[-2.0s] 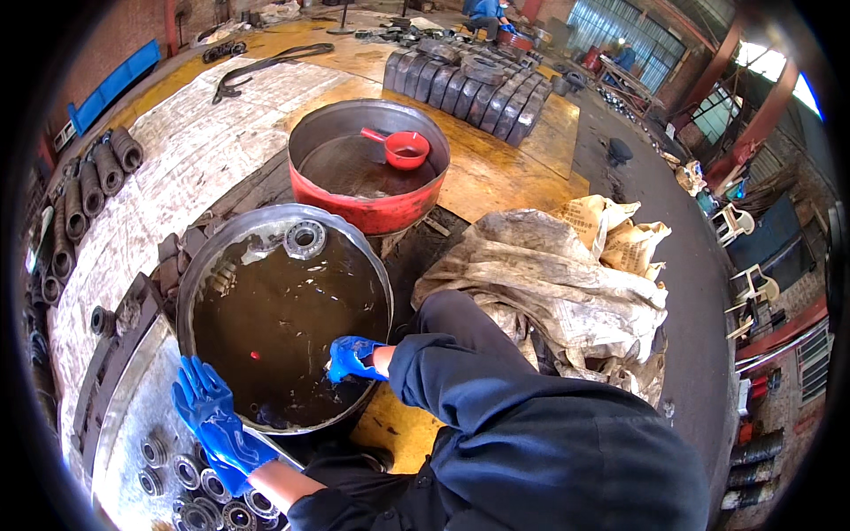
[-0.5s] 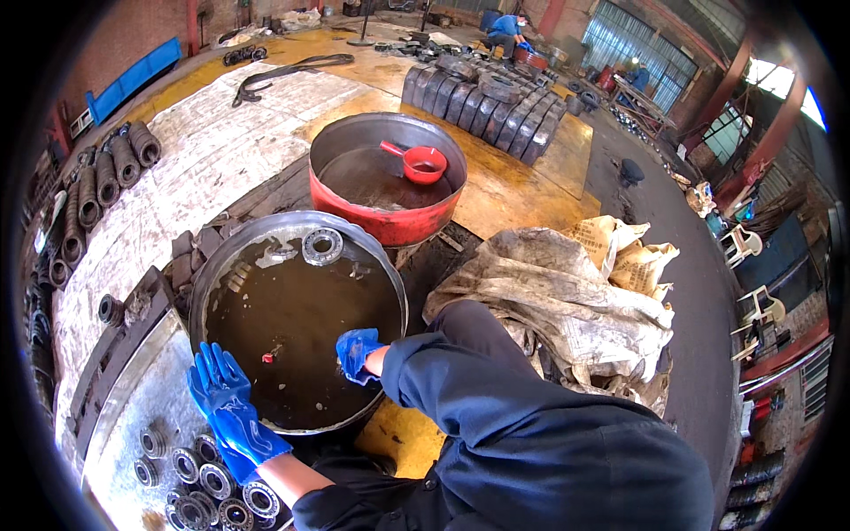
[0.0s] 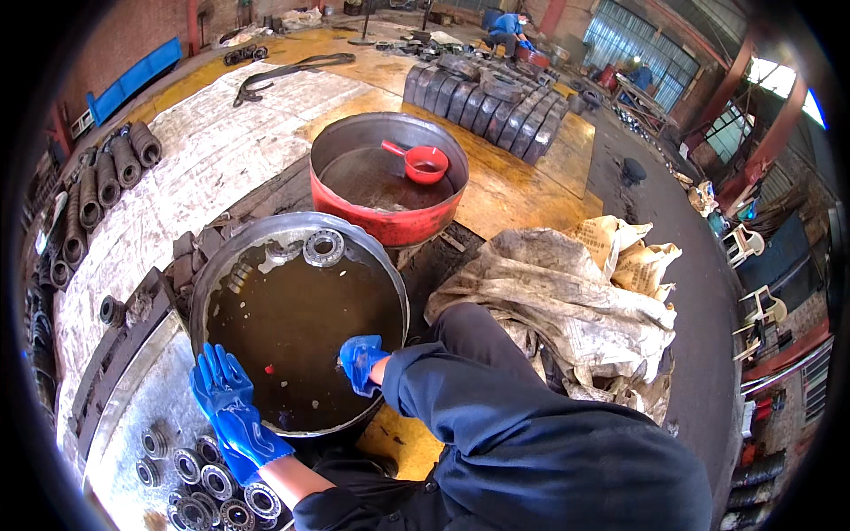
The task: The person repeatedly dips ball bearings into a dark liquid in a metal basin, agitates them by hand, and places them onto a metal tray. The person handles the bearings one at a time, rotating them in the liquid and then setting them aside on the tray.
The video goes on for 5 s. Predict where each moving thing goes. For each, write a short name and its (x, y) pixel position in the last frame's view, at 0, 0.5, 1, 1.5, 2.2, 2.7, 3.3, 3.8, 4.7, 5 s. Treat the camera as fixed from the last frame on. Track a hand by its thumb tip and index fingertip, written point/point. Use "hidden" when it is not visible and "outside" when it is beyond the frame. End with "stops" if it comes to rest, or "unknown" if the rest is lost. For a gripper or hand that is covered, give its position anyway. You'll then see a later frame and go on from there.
metal ball bearing: (340, 362) (347, 353) (349, 354) (351, 355) (341, 351) (352, 348) (360, 347) (343, 361) (347, 331) (350, 346)
left hand: (227, 369)/(215, 351) (185, 375)/(187, 354) (186, 376)/(185, 356) (189, 373)/(188, 352) (190, 373)/(192, 349) (192, 372)/(193, 348) (274, 340)/(269, 329) (339, 375)/(313, 380) (341, 368)/(317, 370) (339, 377)/(323, 383)
right hand: (355, 369)/(352, 365) (361, 361)/(358, 357) (360, 365)/(359, 363) (360, 362)/(360, 357) (360, 361)/(357, 358) (370, 353)/(370, 349) (362, 351)/(362, 347) (343, 353)/(342, 343) (363, 343)/(359, 335) (358, 348)/(357, 345)

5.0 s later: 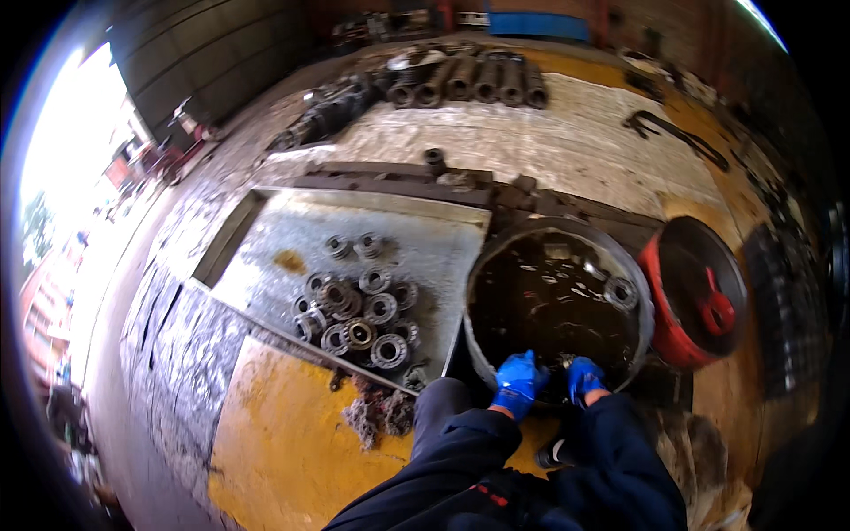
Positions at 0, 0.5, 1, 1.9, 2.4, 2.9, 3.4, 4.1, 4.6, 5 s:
metal ball bearing: (568, 362) hidden hidden (588, 361) (586, 361) hidden hidden (549, 342) hidden hidden
left hand: (548, 366)/(535, 355) (556, 362)/(548, 351) (555, 364)/(547, 352) (550, 364)/(539, 352) (549, 366)/(537, 351) (543, 363)/(533, 348) (540, 363)/(528, 349) (531, 360)/(519, 344) (543, 364)/(532, 352) (552, 365)/(541, 358)
right hand: (570, 369)/(571, 368) (588, 362)/(591, 361) (592, 365)/(593, 366) (577, 368)/(583, 366) (577, 369)/(580, 364) (568, 369)/(568, 370) (565, 372)/(567, 373) (550, 365)/(556, 361) (569, 373)/(571, 370) (580, 370)/(582, 364)

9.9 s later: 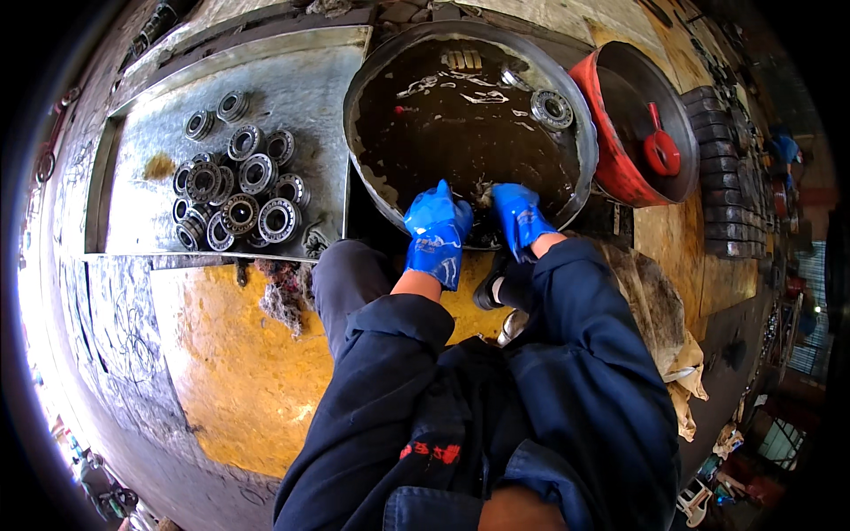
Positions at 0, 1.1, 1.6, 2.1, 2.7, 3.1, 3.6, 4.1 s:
metal ball bearing: (487, 195) (499, 176) (466, 171) (476, 178) hidden hidden hidden (505, 193)
left hand: (460, 204)/(441, 184) (438, 199)/(419, 179) (436, 202)/(417, 182) (434, 200)/(417, 181) (461, 204)/(446, 188) (454, 203)/(433, 186) (457, 204)/(438, 185) (459, 203)/(442, 183)
right hand: (495, 201)/(496, 197) (482, 194)/(480, 189) (476, 202)/(478, 194) (472, 196)/(476, 194) (496, 208)/(497, 207) (492, 202)/(495, 198) (501, 196)/(501, 194) (498, 203)/(499, 198)

